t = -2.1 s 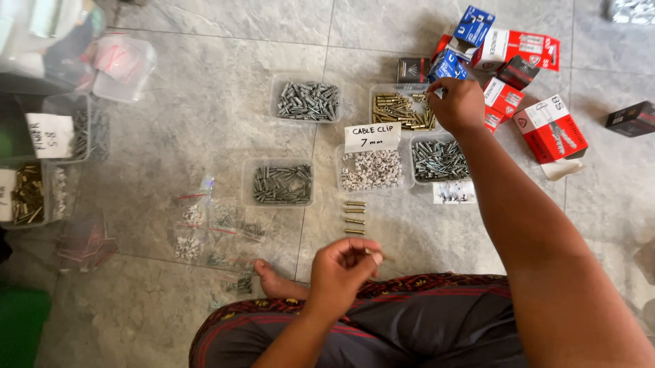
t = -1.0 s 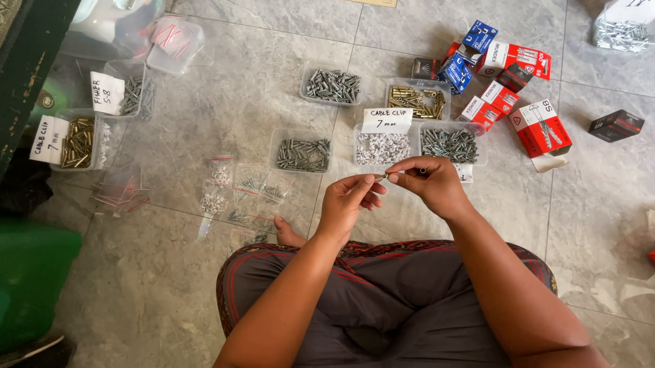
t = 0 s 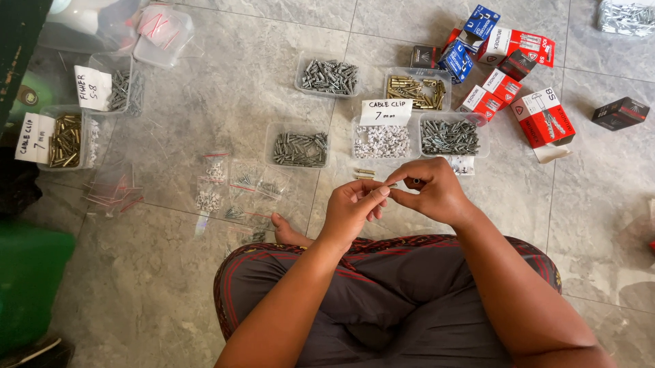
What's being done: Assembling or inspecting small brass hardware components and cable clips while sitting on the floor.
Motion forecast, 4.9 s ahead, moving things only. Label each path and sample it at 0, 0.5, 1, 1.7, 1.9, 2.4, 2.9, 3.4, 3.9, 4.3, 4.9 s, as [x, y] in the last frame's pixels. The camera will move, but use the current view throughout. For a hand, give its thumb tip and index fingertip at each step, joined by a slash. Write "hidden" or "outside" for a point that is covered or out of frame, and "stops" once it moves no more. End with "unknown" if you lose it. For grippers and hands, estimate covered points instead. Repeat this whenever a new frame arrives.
brass anchor bolt: [387, 186] [385, 185] [395, 199] [375, 181] [379, 171] [361, 175] [349, 170] [346, 171] [346, 170] [371, 176] [379, 186]
brass anchor sleeve: [417, 182] hidden hidden [428, 109] [428, 133] [395, 176] [390, 170] [390, 166] [384, 166] [403, 173] [387, 186]
left hand: [387, 190]/[387, 189] [378, 187]/[383, 199] [386, 203]/[390, 210] [368, 177]/[369, 199] [375, 171]/[385, 179] [395, 183]/[364, 188] [386, 177]/[353, 183] [386, 177]/[352, 181] [386, 176]/[352, 180] [369, 177]/[378, 188] [373, 188]/[384, 188]
right hand: [391, 193]/[388, 187] [439, 116]/[437, 109] [415, 98]/[421, 98] [435, 110]/[431, 110] [432, 137]/[428, 135] [401, 156]/[398, 156] [448, 143]/[449, 141] [411, 162]/[398, 156] [388, 170]/[384, 168] [406, 171]/[398, 177] [394, 181]/[399, 195]

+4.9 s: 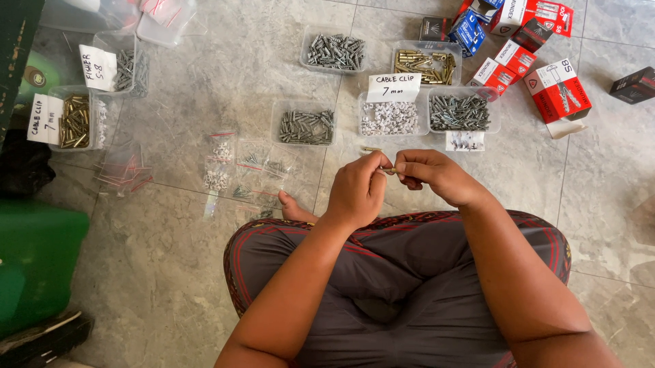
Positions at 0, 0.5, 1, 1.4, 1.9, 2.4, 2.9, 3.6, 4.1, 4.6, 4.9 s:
brass anchor bolt: [383, 170] [386, 171] [382, 169] [371, 164] [378, 168] [376, 171] [382, 166] [400, 151] [401, 160] [398, 160] [396, 159]
brass anchor sleeve: [392, 170] [391, 171] [386, 169] [373, 164] [380, 168] [378, 171] [384, 166] [402, 151] [403, 160] [400, 160] [398, 159]
small brass nut: hidden hidden hidden hidden hidden hidden hidden hidden hidden [439, 143] [423, 145]
left hand: [376, 172]/[388, 172] [390, 176]/[391, 167] [371, 165]/[384, 159] [364, 160]/[371, 149] [371, 163]/[386, 150] [371, 162]/[387, 141] [374, 168]/[388, 139] [387, 161]/[386, 148] [387, 161]/[397, 150] [383, 165]/[397, 151] [379, 164]/[394, 151]
right hand: [399, 164]/[404, 179] [398, 164]/[398, 175] [413, 155]/[398, 157] [387, 169]/[386, 157] [390, 167]/[394, 162] [390, 175]/[391, 169] [394, 170]/[395, 166] [416, 153]/[420, 147] [413, 166]/[419, 158] [444, 148]/[418, 139] [426, 149]/[421, 141]

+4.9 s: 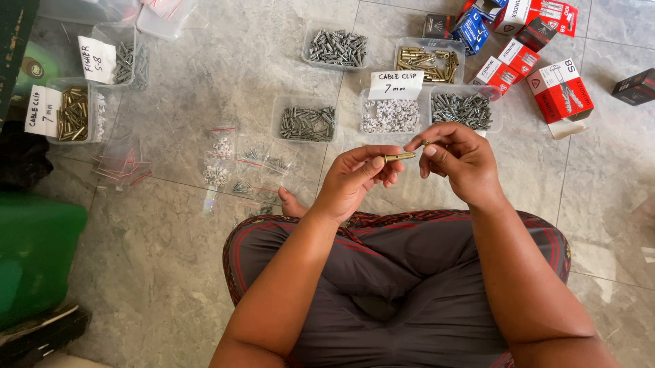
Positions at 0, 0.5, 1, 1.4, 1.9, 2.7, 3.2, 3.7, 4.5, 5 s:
brass anchor bolt: [398, 156] [400, 157] [402, 157] [404, 158] [407, 162] [406, 159] [405, 159] [403, 158] [385, 166] [371, 176]
brass anchor sleeve: [400, 156] [402, 157] [404, 157] [406, 158] [409, 162] [408, 159] [407, 159] [405, 158] [387, 166] [372, 176]
small brass nut: [426, 143] [419, 154] [420, 155] [422, 156] [423, 159] [423, 156] [421, 155] [418, 155] [395, 167] hidden
left hand: [381, 161]/[396, 148] [383, 162]/[398, 149] [385, 162]/[400, 149] [387, 164]/[400, 149] [391, 167]/[404, 154] [388, 164]/[402, 150] [387, 164]/[401, 150] [388, 161]/[402, 150] [379, 167]/[389, 160] [360, 156]/[361, 139]
right hand: [429, 147]/[424, 139] [418, 160]/[419, 148] [419, 161]/[422, 150] [420, 160]/[422, 152] [425, 146]/[426, 171] [429, 151]/[423, 156] [420, 162]/[420, 154] [419, 157]/[419, 163] [402, 172]/[396, 161] [377, 177]/[376, 178]

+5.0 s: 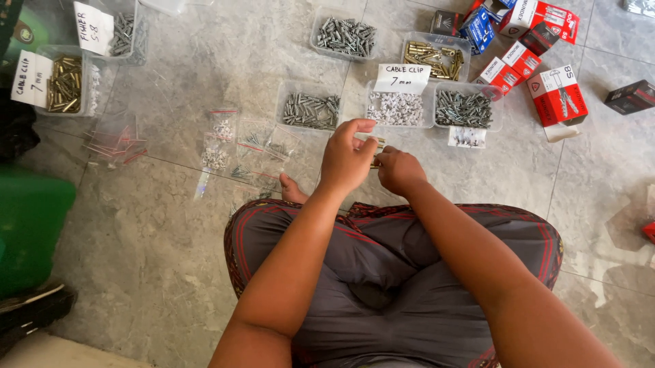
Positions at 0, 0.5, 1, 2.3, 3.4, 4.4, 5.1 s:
left hand: [373, 142]/[375, 126] [383, 145]/[381, 131] [385, 145]/[384, 131] [409, 216]/[402, 199] [111, 162]/[95, 143] [165, 154]/[158, 135] [303, 169]/[309, 163]
right hand: [383, 167]/[381, 168] [377, 175]/[379, 181] [373, 164]/[383, 161] [429, 101]/[423, 103] [396, 131]/[394, 136] [466, 64]/[465, 57] [436, 60]/[434, 65]

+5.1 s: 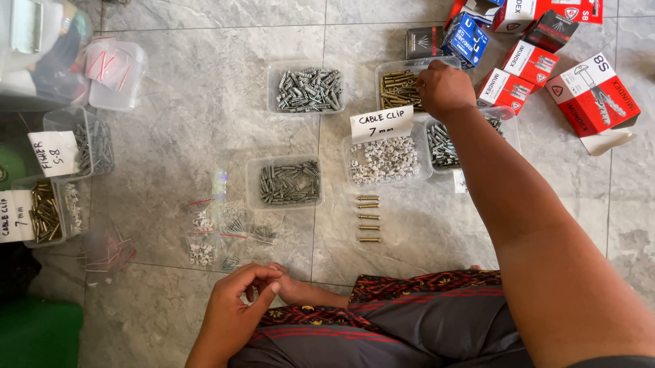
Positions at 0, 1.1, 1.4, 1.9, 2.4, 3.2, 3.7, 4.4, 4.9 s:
brass anchor bolt: hidden [373, 257] [368, 265] [371, 271] [370, 271] [363, 269] [361, 271] [364, 271] [361, 256]
left hand: [275, 289]/[281, 279] [372, 270]/[375, 249] [364, 278]/[376, 262] [368, 285]/[378, 271] [365, 283]/[377, 270] [356, 280]/[374, 271] [356, 282]/[373, 274] [358, 284]/[376, 273] [360, 270]/[366, 255]
right hand: [424, 83]/[424, 88] [423, 132]/[420, 123] [402, 90]/[407, 87] [402, 90]/[404, 93] [396, 87]/[405, 85] [396, 92]/[396, 90] [418, 57]/[413, 63] [394, 87]/[385, 88] [406, 80]/[407, 76]

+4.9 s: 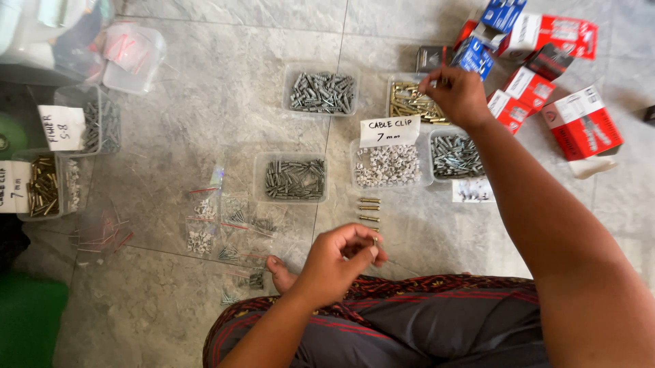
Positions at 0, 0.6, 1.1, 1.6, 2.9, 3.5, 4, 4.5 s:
brass anchor bolt: [375, 242] [376, 202] [386, 206] [388, 202] [397, 212] [395, 209] stops
brass anchor sleeve: hidden [452, 223] [437, 214] [439, 211] [443, 214] [430, 197] [439, 205] [437, 207]
left hand: [372, 255]/[379, 242] [376, 208]/[372, 183] [382, 207]/[378, 186] [396, 219]/[382, 184] [396, 216]/[391, 196] [376, 207]/[384, 197] stops
right hand: [424, 90]/[425, 86] [411, 227]/[413, 219] [399, 221]/[402, 212] [402, 214]/[407, 203] [403, 222]/[405, 211] [438, 201]/[423, 197] [445, 193]/[424, 208] [446, 194]/[428, 201]

